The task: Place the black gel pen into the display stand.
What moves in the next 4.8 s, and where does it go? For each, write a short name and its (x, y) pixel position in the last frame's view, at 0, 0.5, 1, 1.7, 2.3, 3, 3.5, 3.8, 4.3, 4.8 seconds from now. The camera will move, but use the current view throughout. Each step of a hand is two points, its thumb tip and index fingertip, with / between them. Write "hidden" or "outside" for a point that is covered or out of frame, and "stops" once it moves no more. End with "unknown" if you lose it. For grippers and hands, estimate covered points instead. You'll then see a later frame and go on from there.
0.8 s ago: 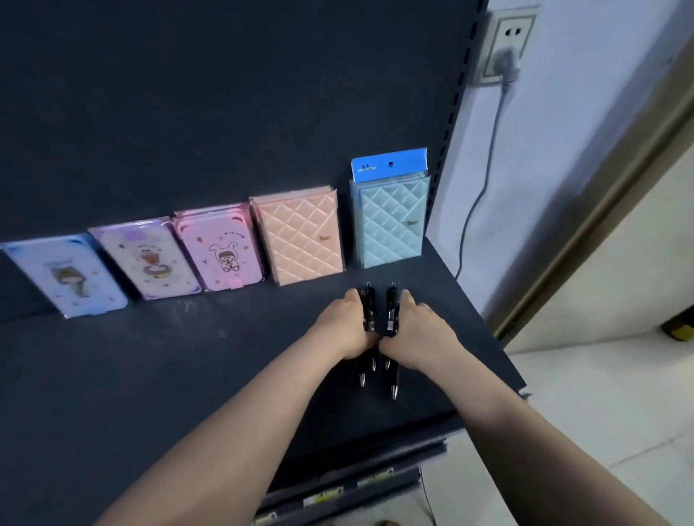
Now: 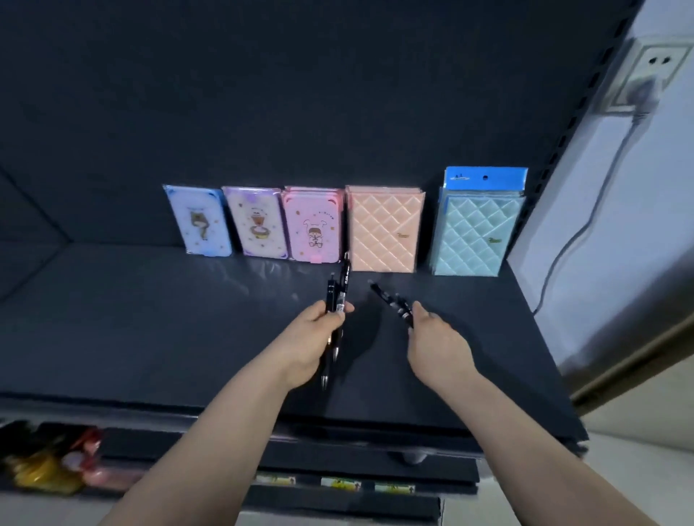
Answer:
black gel pen: (403, 309) outside outside outside outside outside outside outside hidden hidden
black gel pen: (394, 304) outside outside outside outside outside outside outside outside outside
black gel pen: (340, 306) outside outside outside outside outside hidden hidden hidden hidden
black gel pen: (327, 331) outside outside outside outside outside outside outside outside outside
left hand: (342, 315)/(354, 313) outside outside outside outside outside outside outside outside outside
right hand: (413, 329)/(415, 300) outside outside outside outside outside outside outside outside outside

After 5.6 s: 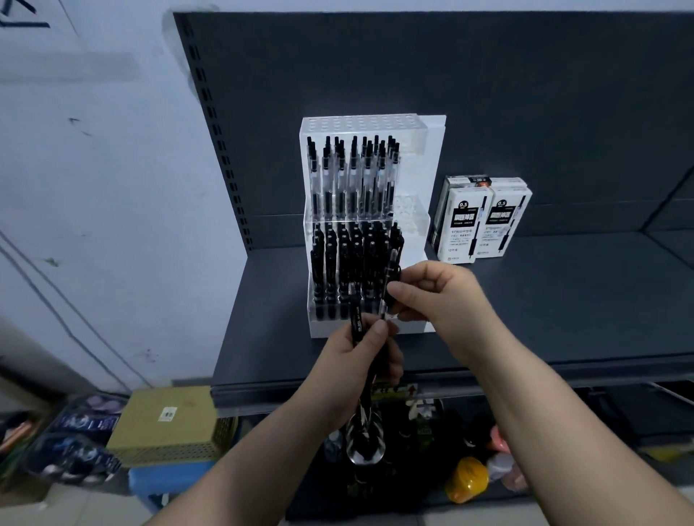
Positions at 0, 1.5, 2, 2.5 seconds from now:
black gel pen: (360, 338) (419, 249) (399, 275) (401, 274)
left hand: (386, 323)/(397, 331) (310, 298)/(301, 280) (307, 300)/(309, 287) (307, 298)/(310, 285)
right hand: (388, 290)/(394, 287) (425, 229)/(426, 234) (398, 266)/(400, 275) (409, 306)/(422, 279)

